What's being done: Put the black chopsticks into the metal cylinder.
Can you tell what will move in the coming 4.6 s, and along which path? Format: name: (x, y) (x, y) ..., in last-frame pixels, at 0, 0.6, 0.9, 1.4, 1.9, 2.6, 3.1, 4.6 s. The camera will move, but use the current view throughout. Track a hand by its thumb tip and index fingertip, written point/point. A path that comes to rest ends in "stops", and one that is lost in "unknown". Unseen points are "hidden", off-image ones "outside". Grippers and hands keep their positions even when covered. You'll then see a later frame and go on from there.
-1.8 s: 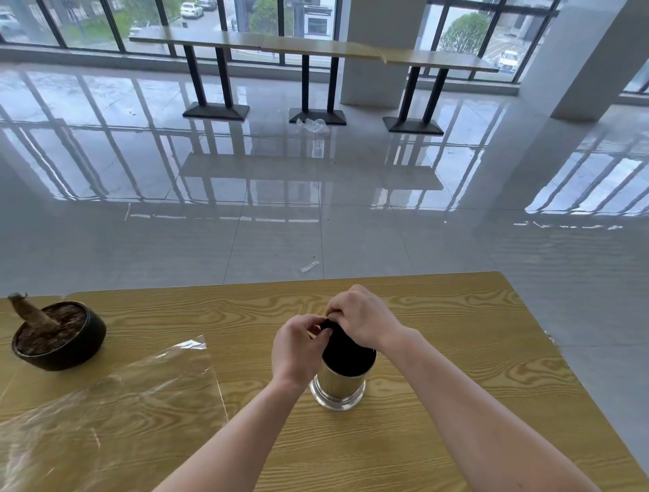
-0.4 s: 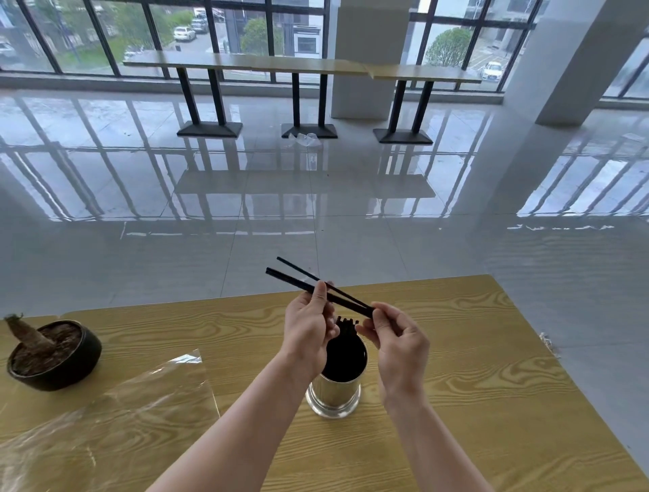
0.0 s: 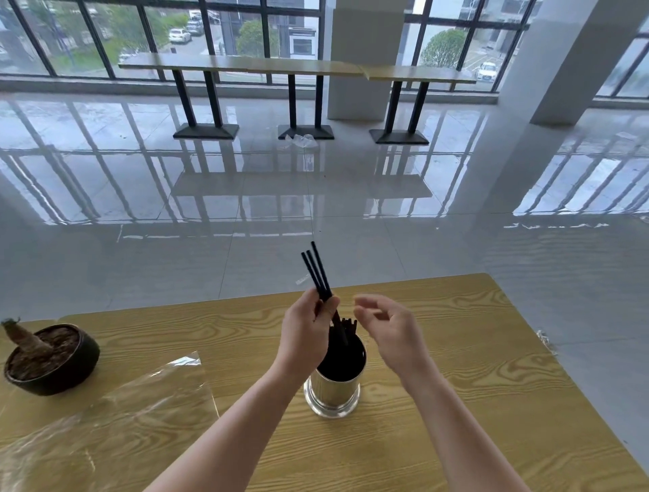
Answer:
small bunch of black chopsticks: (324, 292) (361, 312) (355, 334) hidden hidden hidden hidden hidden
large bundle of black chopsticks: (343, 347) (343, 347) (343, 347) (331, 343) (329, 344) (327, 350) (327, 351) (346, 356)
left hand: (334, 298)/(336, 307) (334, 321)/(333, 319) (309, 340)/(303, 327) (317, 334)/(313, 326) (319, 331)/(314, 320) (319, 333)/(318, 325) (320, 333)/(318, 326) (322, 337)/(312, 321)
right hand: (354, 312)/(352, 300) (356, 294)/(359, 299) (348, 329)/(352, 330) (339, 337)/(347, 323) (337, 334)/(337, 322) (322, 320)/(322, 322) (318, 327)/(321, 323) (339, 298)/(338, 293)

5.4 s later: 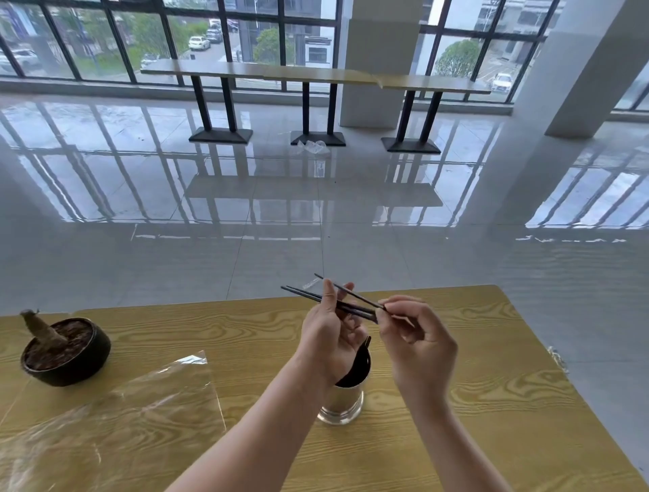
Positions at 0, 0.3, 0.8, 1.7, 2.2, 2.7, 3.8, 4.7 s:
small bunch of black chopsticks: (337, 301) (320, 296) (356, 319) hidden hidden hidden hidden hidden
large bundle of black chopsticks: (359, 363) (359, 363) (359, 363) (335, 348) stops
left hand: (332, 279)/(357, 288) (336, 284)/(340, 307) (369, 334)/(361, 345) (322, 340)/(313, 324) (325, 344)/(315, 326) (326, 342)/(316, 325) (332, 336)/(337, 317) (333, 341)/(337, 338)
right hand: (379, 313)/(386, 310) (364, 347)/(368, 337) (350, 304)/(350, 292) (338, 349)/(345, 327) (363, 340)/(365, 330) (349, 337)/(352, 314) (347, 338)/(345, 321) (339, 341)/(334, 315)

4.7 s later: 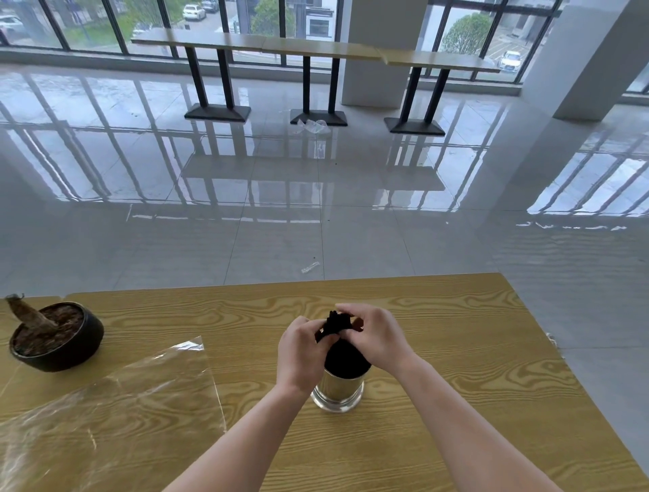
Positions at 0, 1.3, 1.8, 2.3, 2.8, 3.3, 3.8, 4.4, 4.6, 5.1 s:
left hand: (335, 332)/(339, 329) (330, 333)/(326, 318) (333, 335)/(321, 302) (331, 336)/(317, 308) (328, 331)/(328, 331) (334, 327)/(323, 319) (333, 330)/(320, 309) (327, 329)/(323, 322) stops
right hand: (341, 331)/(336, 304) (345, 329)/(349, 307) (346, 331)/(346, 302) (343, 333)/(337, 305) (351, 329)/(355, 329) (349, 325)/(358, 312) (349, 329)/(358, 308) (354, 325)/(357, 315) (354, 324)/(354, 324) (359, 323)/(354, 317)

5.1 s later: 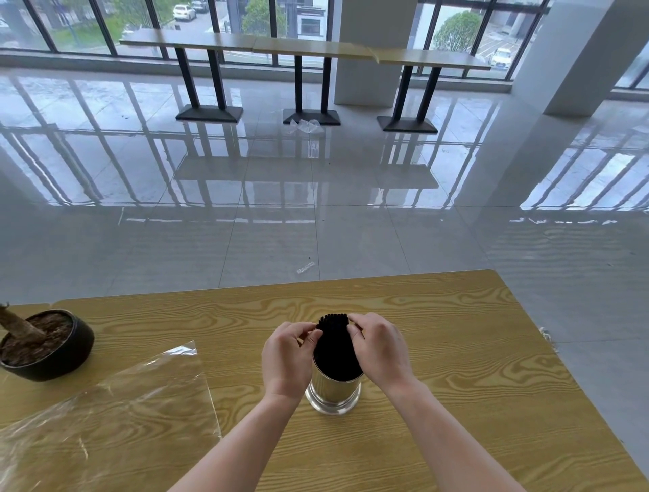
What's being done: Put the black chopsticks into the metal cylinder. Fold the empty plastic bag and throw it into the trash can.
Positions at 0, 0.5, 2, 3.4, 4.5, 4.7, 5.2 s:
large bundle of black chopsticks: (334, 342) (336, 343) (322, 354) (322, 354) (322, 354) hidden hidden
clear plastic bag: (109, 431) (109, 431) (68, 487) outside outside outside outside
left hand: (319, 330)/(316, 325) (318, 331)/(313, 318) outside outside outside outside unknown
right hand: (351, 324)/(347, 317) (355, 323)/(351, 311) (167, 418)/(175, 402) outside outside outside outside

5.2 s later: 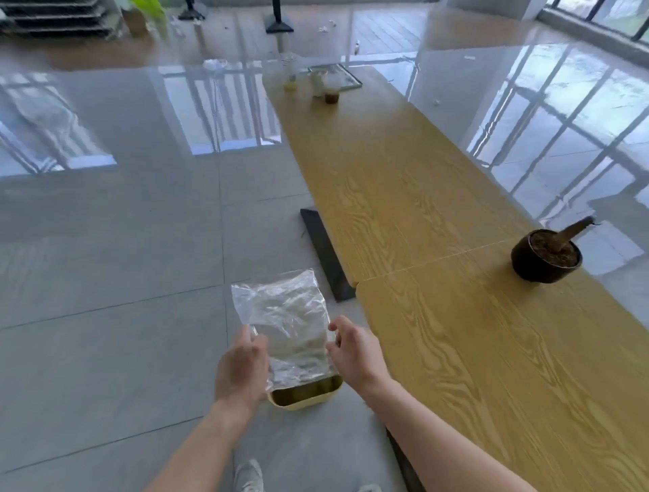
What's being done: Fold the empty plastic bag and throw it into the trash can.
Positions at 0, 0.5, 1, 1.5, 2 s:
clear plastic bag: (287, 329) (279, 342) (307, 361) (307, 363) (305, 366)
left hand: (254, 356)/(258, 361) (244, 358)/(253, 354) (279, 364)/(287, 360) (279, 369)/(285, 368) (287, 378)/(288, 371)
right hand: (329, 339)/(330, 323) (314, 356)/(316, 344) (326, 374)/(328, 365) (308, 380)/(305, 379) (300, 384)/(299, 385)

